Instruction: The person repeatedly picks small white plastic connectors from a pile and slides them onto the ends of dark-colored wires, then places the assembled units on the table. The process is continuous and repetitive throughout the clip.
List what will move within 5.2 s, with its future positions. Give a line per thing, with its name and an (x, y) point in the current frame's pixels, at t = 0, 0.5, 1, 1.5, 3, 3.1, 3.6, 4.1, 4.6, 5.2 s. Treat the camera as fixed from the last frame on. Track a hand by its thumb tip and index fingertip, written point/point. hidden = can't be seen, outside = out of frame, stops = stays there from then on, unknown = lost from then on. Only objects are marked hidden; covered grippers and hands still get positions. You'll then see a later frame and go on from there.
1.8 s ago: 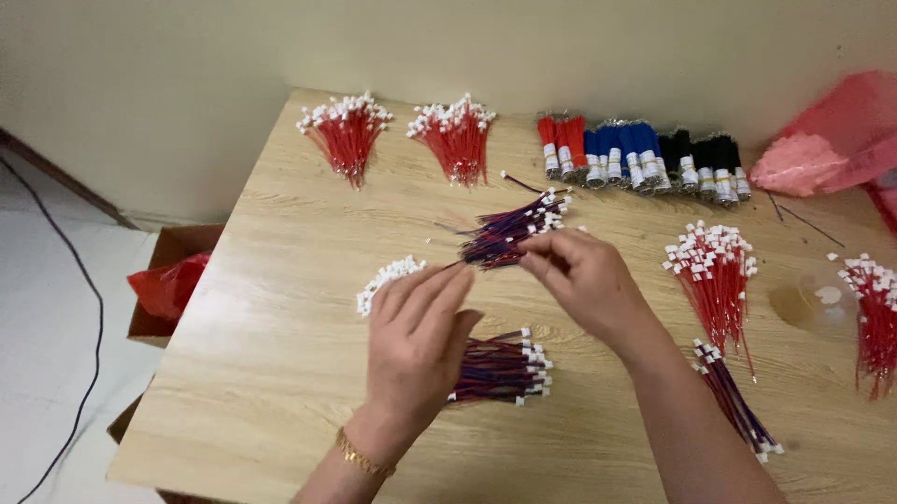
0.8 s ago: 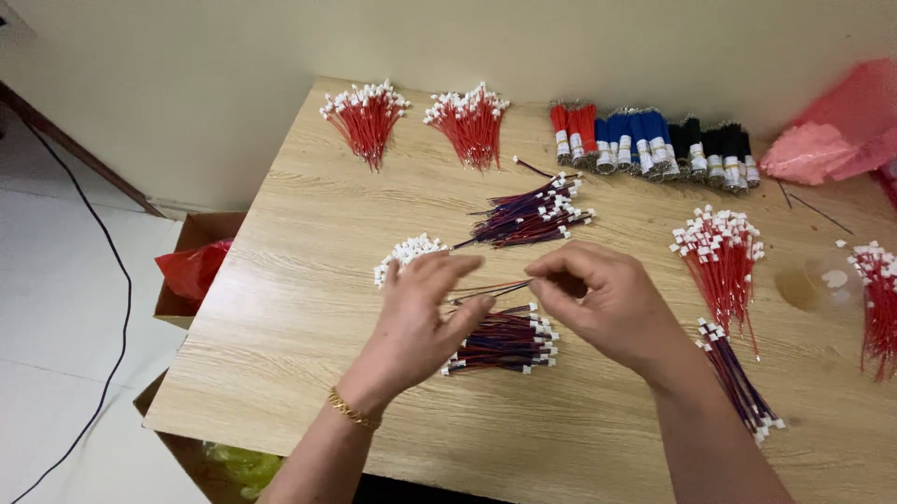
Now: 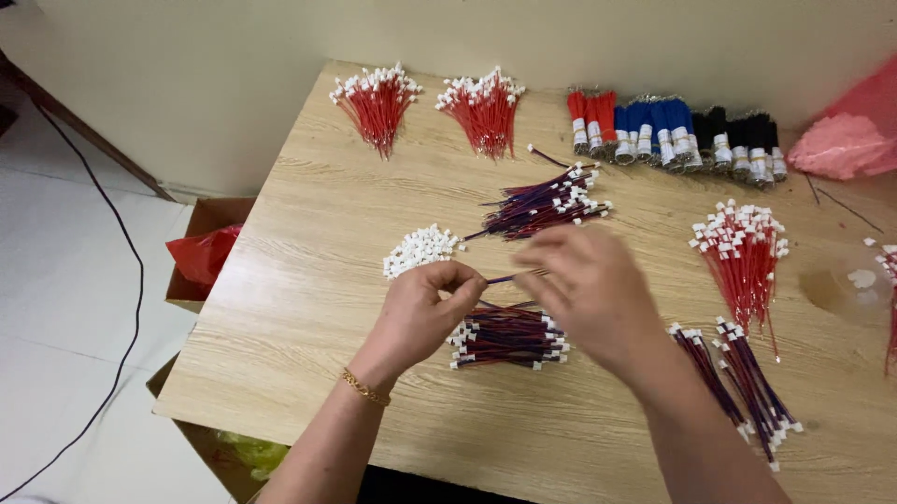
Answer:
red and purple wire set: (502, 279) (510, 284) (497, 286) (488, 292) (499, 288) (498, 292) (500, 307) stops
small white plastic connector: hidden hidden hidden hidden (474, 280) (476, 287) (484, 302) stops
left hand: (480, 281)/(484, 287) (461, 272)/(475, 281) (469, 280)/(478, 284) (466, 289)/(472, 294) (467, 279)/(473, 272) (467, 287)/(477, 278) (473, 298)/(487, 288) (481, 306)/(489, 305) (480, 306)/(485, 308) (475, 302)/(483, 301)
right hand: (525, 276)/(518, 260) (507, 291)/(505, 296) (499, 283)/(497, 295) (493, 290)/(495, 277) (500, 292)/(505, 293) (499, 296)/(504, 299) (505, 316)/(508, 317) (503, 317)/(504, 319) (500, 312)/(501, 314) (499, 306)/(501, 312)

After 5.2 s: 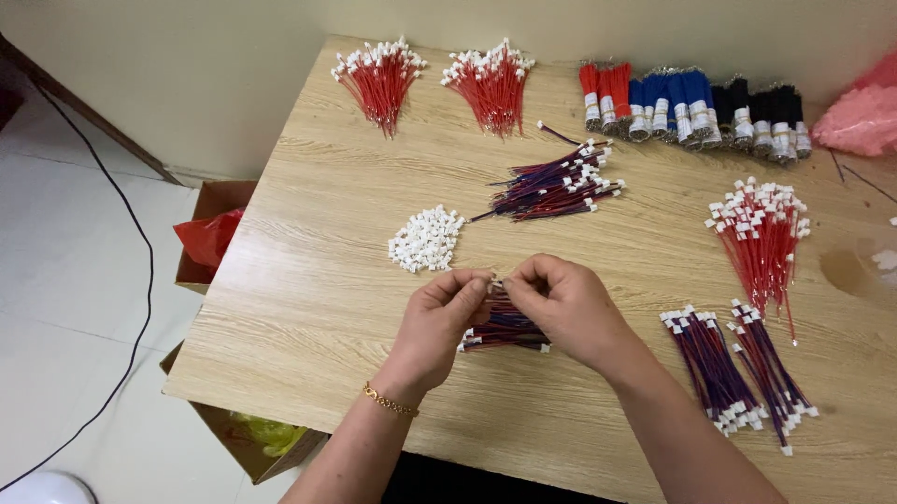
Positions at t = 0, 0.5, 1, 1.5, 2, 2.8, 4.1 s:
right hand: (508, 286)/(510, 292) (506, 295)/(509, 302) (505, 294)/(509, 301) (503, 295)/(506, 304) (503, 293)/(503, 301) (502, 291)/(508, 291) (529, 185)/(552, 185)

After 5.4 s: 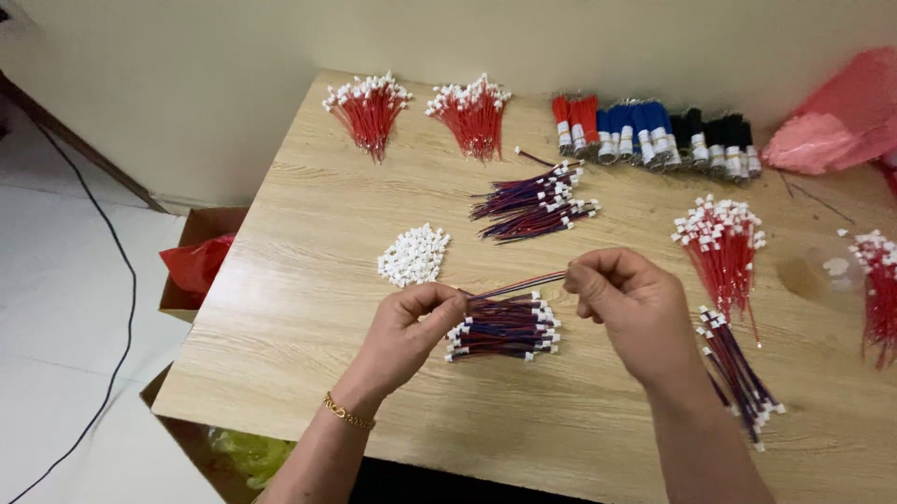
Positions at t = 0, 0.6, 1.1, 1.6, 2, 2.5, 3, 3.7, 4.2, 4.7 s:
red and purple wire set: (516, 286) (485, 312) (487, 305) (483, 299) (479, 301) (479, 301) (473, 306) (484, 294) (484, 293) (488, 304)
left hand: (463, 303)/(471, 304) (481, 316)/(482, 319) (471, 307)/(477, 303) (467, 299)/(476, 303) (464, 297)/(468, 297) (464, 299)/(474, 300) (465, 298)/(470, 303) (438, 283)/(437, 277) (453, 279)/(456, 275) (463, 306)/(470, 293)
right hand: (570, 266)/(574, 270) (493, 319)/(493, 319) (496, 310)/(498, 315) (495, 303)/(491, 305) (486, 303)/(483, 304) (483, 306)/(486, 309) (479, 309)/(478, 309) (491, 303)/(491, 304) (492, 303)/(493, 304) (490, 312)/(495, 316)

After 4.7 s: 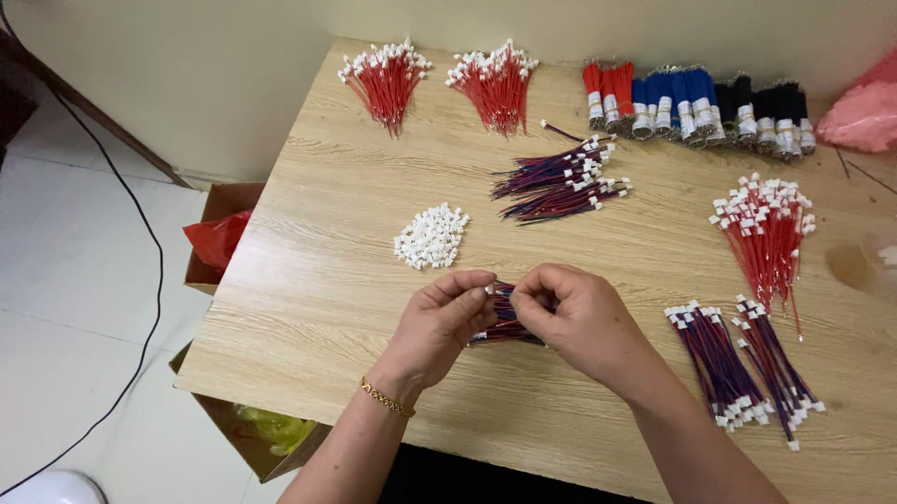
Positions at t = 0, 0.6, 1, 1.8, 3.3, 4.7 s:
right hand: (512, 302)/(517, 306) (508, 308)/(512, 315) (506, 307)/(511, 313) (497, 301)/(492, 297) (591, 195)/(604, 195) (601, 269)/(607, 255)

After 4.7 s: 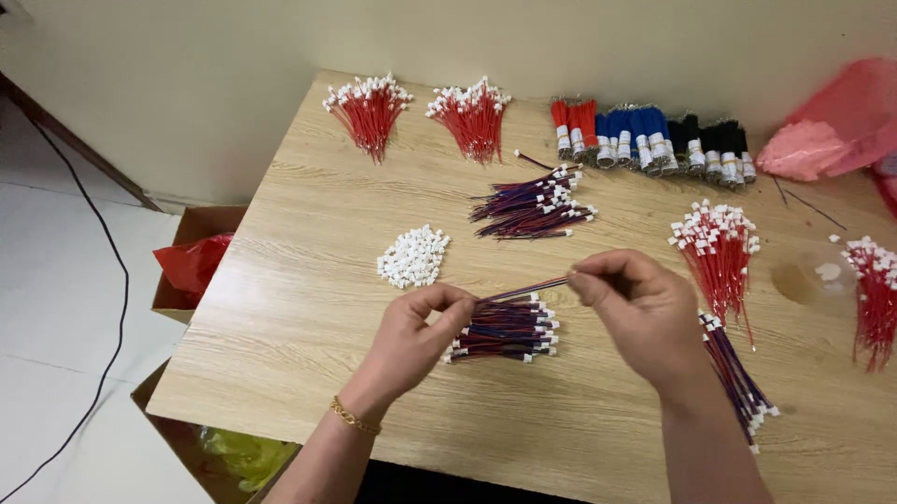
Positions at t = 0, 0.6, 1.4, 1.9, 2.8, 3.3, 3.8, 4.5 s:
red and purple wire set: (521, 290) (487, 316) (486, 309) (472, 323) (482, 303) (481, 306) (484, 309) (485, 319)
left hand: (470, 304)/(480, 307) (481, 322)/(482, 326) (471, 310)/(476, 313) (462, 329)/(465, 324) (436, 281)/(433, 285) (439, 284)/(436, 288) (445, 296)/(441, 292) (465, 314)/(474, 304)
right hand: (571, 281)/(577, 268) (493, 322)/(493, 324) (497, 312)/(492, 317) (481, 327)/(481, 335) (488, 309)/(485, 307) (487, 312)/(485, 312) (490, 315)/(488, 315) (488, 328)/(491, 331)

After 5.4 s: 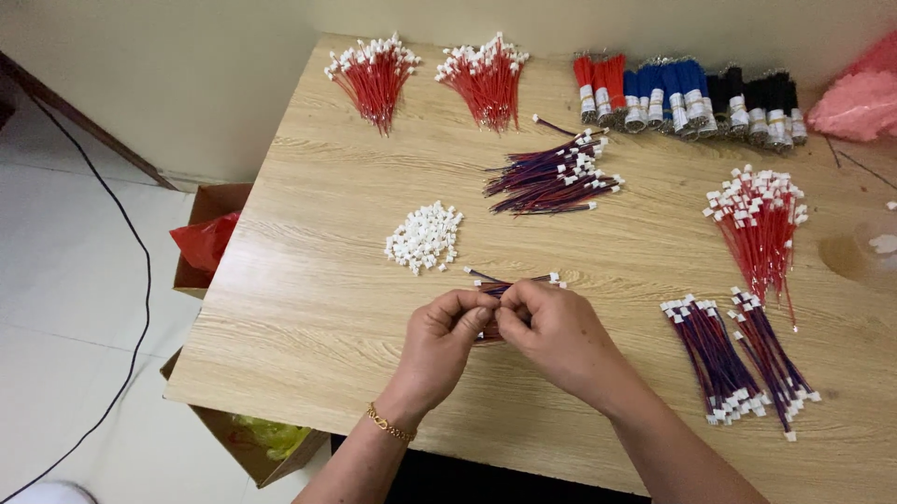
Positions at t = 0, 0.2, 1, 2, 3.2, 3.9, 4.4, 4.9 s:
red and purple wire set: hidden hidden hidden hidden (558, 275) (540, 297) (528, 282) (499, 302)
small white plastic connector: (493, 309) (484, 302) (478, 293) hidden hidden hidden hidden hidden
left hand: (490, 309)/(498, 303) (479, 301)/(487, 294) (470, 290)/(480, 283) (485, 288)/(491, 282) (540, 276)/(549, 274) (538, 304)/(549, 305) (479, 294)/(486, 296) (493, 303)/(496, 303)
right hand: (499, 313)/(504, 317) (493, 309)/(491, 310) (496, 300)/(503, 304) (559, 249)/(560, 237) (576, 273)/(579, 265) (544, 306)/(545, 298) (582, 272)/(578, 260) (502, 307)/(508, 308)

